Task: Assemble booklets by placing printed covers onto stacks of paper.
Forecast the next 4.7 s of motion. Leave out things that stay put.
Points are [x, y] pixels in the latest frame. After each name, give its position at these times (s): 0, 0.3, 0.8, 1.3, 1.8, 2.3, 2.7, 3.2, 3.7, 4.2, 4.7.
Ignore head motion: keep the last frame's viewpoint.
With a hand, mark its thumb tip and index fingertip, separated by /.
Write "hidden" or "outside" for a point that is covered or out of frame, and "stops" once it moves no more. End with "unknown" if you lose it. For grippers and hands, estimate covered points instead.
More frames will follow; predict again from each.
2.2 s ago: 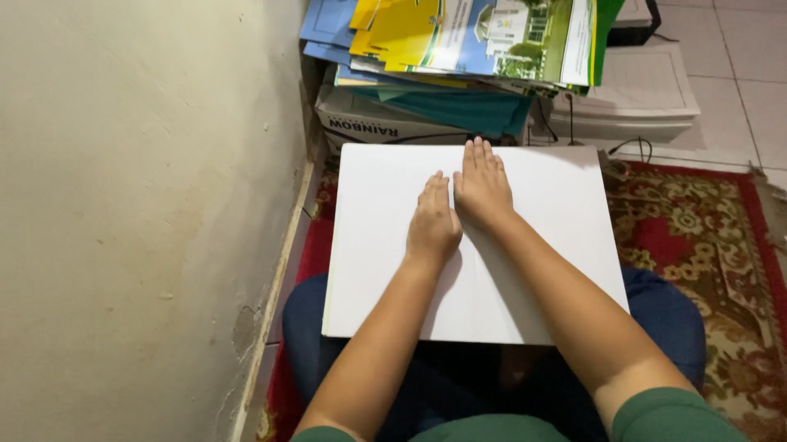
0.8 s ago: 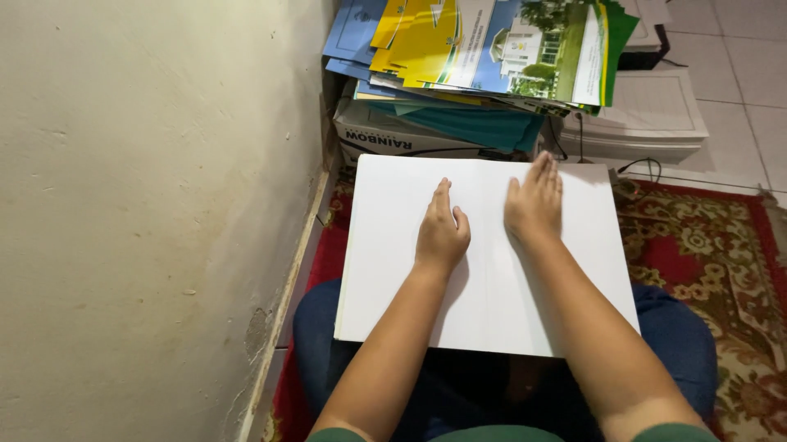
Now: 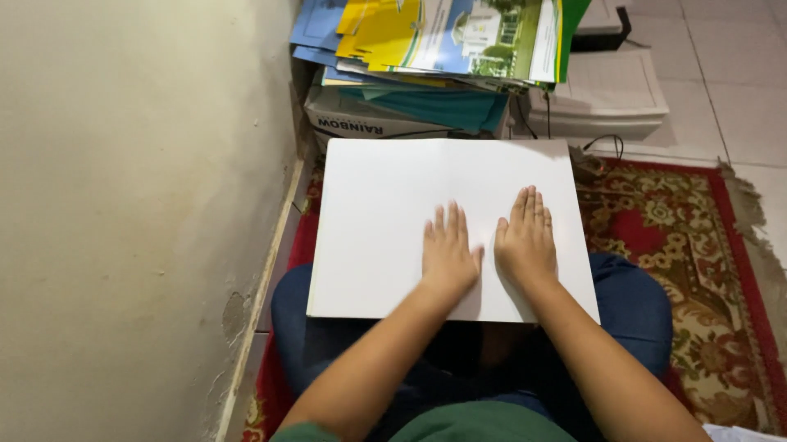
green and yellow printed cover: [467, 34] [467, 34] [467, 34] [467, 34] [467, 34] [467, 34] [467, 34] [467, 34] [475, 31] [453, 13] [504, 122]
left hand: [482, 246]/[461, 214] [463, 155]/[435, 134] [464, 220]/[453, 189] [458, 194]/[448, 165] [456, 201]/[448, 172] [447, 227]/[439, 199] [448, 186]/[437, 159] [447, 181]/[439, 156] [449, 187]/[440, 158] [447, 189]/[437, 159] [440, 185]/[446, 173]
right hand: [504, 221]/[523, 194] [504, 226]/[523, 198] [500, 217]/[520, 189] [499, 216]/[519, 189] [501, 214]/[521, 189] [528, 192]/[555, 172] [531, 203]/[559, 182] [542, 177]/[564, 153] [569, 67]/[564, 84] [559, 39]/[560, 50] [562, 216]/[565, 240]

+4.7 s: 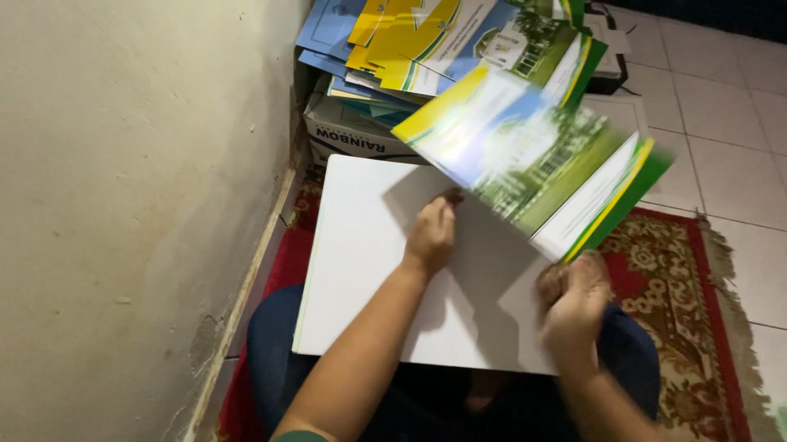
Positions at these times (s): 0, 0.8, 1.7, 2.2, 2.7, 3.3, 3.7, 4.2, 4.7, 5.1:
green and yellow printed cover: [531, 162] [489, 234] [515, 223] [515, 223] [505, 207] [504, 214] [511, 217] [503, 225] [507, 232] [506, 235]
left hand: [451, 211]/[457, 200] [495, 286]/[494, 249] [406, 184]/[448, 164] [425, 199]/[458, 185] [465, 237]/[456, 204] [460, 243]/[455, 209] [503, 258]/[503, 218] [460, 246]/[471, 223] [453, 254]/[454, 217] [452, 250]/[446, 216]
right hand: [576, 260]/[579, 285] [505, 262]/[521, 224] [533, 263]/[518, 211] [429, 293]/[436, 250] [469, 273]/[462, 258] [578, 240]/[591, 214] [694, 264]/[632, 231] [582, 286]/[588, 266] [601, 294]/[596, 295] [602, 288]/[597, 287]

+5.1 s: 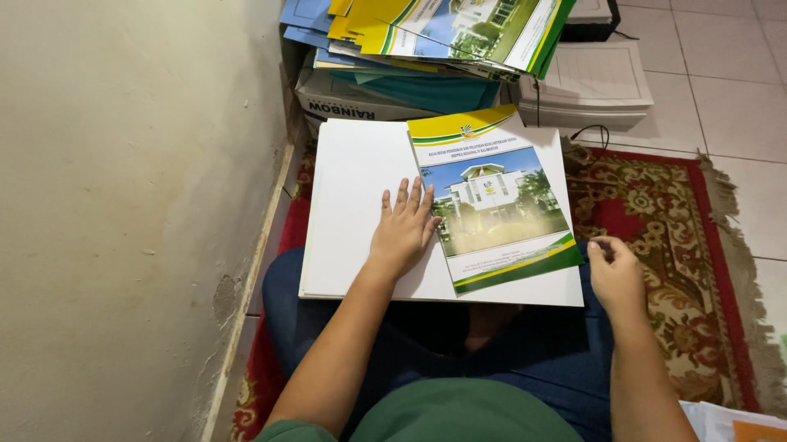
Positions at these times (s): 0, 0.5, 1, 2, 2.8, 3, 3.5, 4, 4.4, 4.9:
green and yellow printed cover: [492, 199] [515, 210] [520, 211] [526, 209] [460, 205] [466, 199] [473, 197] [465, 196] [454, 202] [456, 197]
left hand: [440, 218]/[433, 186] [445, 221]/[437, 190] [457, 234]/[453, 195] [459, 237]/[458, 198] [349, 189]/[358, 157] [288, 187]/[299, 154] [456, 186]/[463, 159] [454, 172]/[453, 144] [446, 171]/[438, 147] [446, 169]/[436, 144]
right hand: [594, 245]/[590, 244] [603, 272]/[597, 277] [599, 279]/[601, 265] [627, 257]/[600, 252] [464, 252]/[459, 224] [456, 245]/[455, 220] [464, 248]/[458, 222] [454, 229]/[452, 201] [447, 197]/[453, 166] [449, 194]/[453, 164]

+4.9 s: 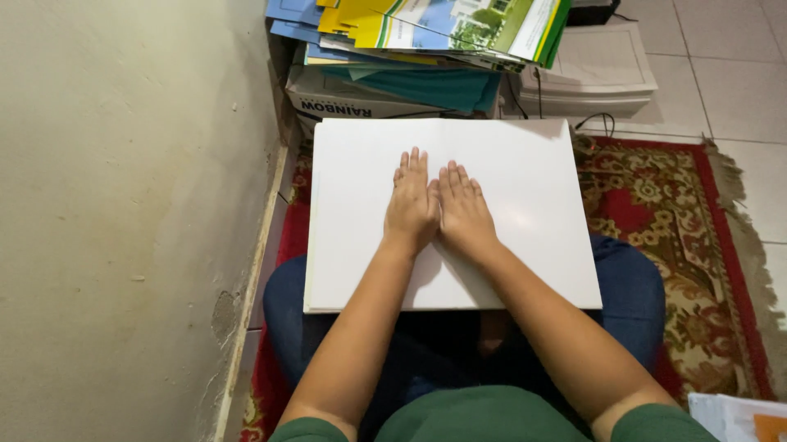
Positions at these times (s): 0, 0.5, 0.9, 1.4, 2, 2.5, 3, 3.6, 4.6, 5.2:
green and yellow printed cover: [448, 211] [449, 214] [446, 201] [447, 204] [443, 203] [448, 207] [450, 201] [450, 218] [445, 232] [445, 232]
left hand: [436, 182]/[424, 154] [429, 192]/[424, 168] [426, 185]/[423, 156] [425, 191]/[423, 161] [426, 185]/[422, 154] [422, 191]/[425, 157] [486, 259]/[468, 224] [468, 124]/[444, 100] [525, 275]/[524, 227] [414, 183]/[418, 197]
right hand: [440, 204]/[443, 172] [431, 176]/[439, 145] [443, 199]/[443, 167] [436, 167]/[439, 138] [432, 170]/[438, 140] [466, 166]/[481, 138] [521, 184]/[540, 160] [531, 193]/[550, 168] [502, 246]/[481, 199] [494, 216]/[497, 195]

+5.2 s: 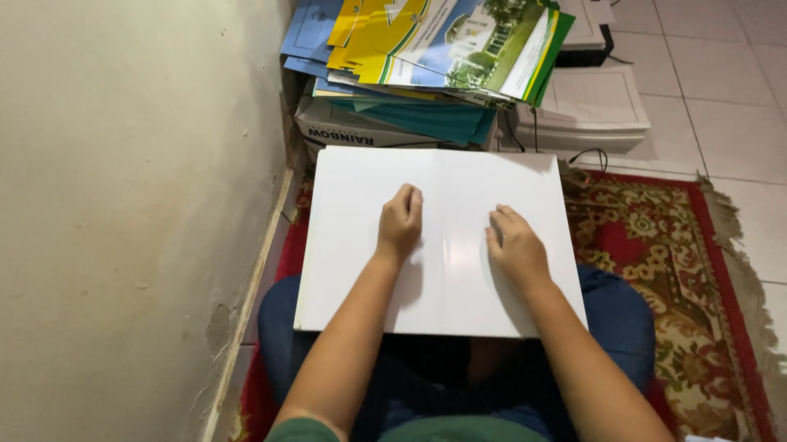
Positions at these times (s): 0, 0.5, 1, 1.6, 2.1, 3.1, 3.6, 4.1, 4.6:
green and yellow printed cover: [467, 45] [473, 48] [493, 72] [491, 253] [509, 262] [513, 242] [515, 242] [517, 241] [529, 238]
left hand: [417, 194]/[420, 208] [414, 195]/[423, 211] [410, 192]/[421, 202] [424, 223]/[431, 217] [441, 257]/[447, 235] [447, 253]/[447, 233] [452, 258]/[449, 235] stops
right hand: [489, 228]/[493, 210] [537, 112]/[537, 103] [556, 132]/[560, 154] [595, 302]/[590, 309] [577, 296]/[576, 289] [581, 284]/[590, 270] [581, 284]/[591, 268] [574, 286]/[590, 268] [608, 255]/[566, 256]

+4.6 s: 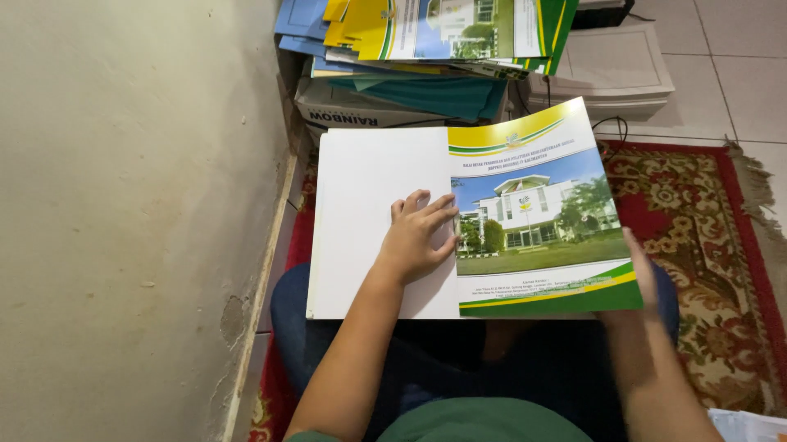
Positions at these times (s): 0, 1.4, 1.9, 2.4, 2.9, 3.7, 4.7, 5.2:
green and yellow printed cover: [539, 215] [454, 226] [449, 222] [450, 226] [449, 233] [446, 223] [448, 225] [445, 231]
left hand: [456, 238]/[459, 212] [455, 202]/[464, 192] [436, 182]/[446, 206] [409, 178]/[424, 211] [401, 186]/[419, 219] [400, 176]/[415, 208] [386, 178]/[412, 209] [388, 179]/[411, 211]
right hand: [624, 230]/[579, 232] [465, 277]/[456, 241] [445, 213]/[442, 180] [443, 242]/[452, 206] [433, 173]/[445, 142] [432, 200]/[440, 167] [433, 241]/[436, 205] [461, 178]/[476, 149]

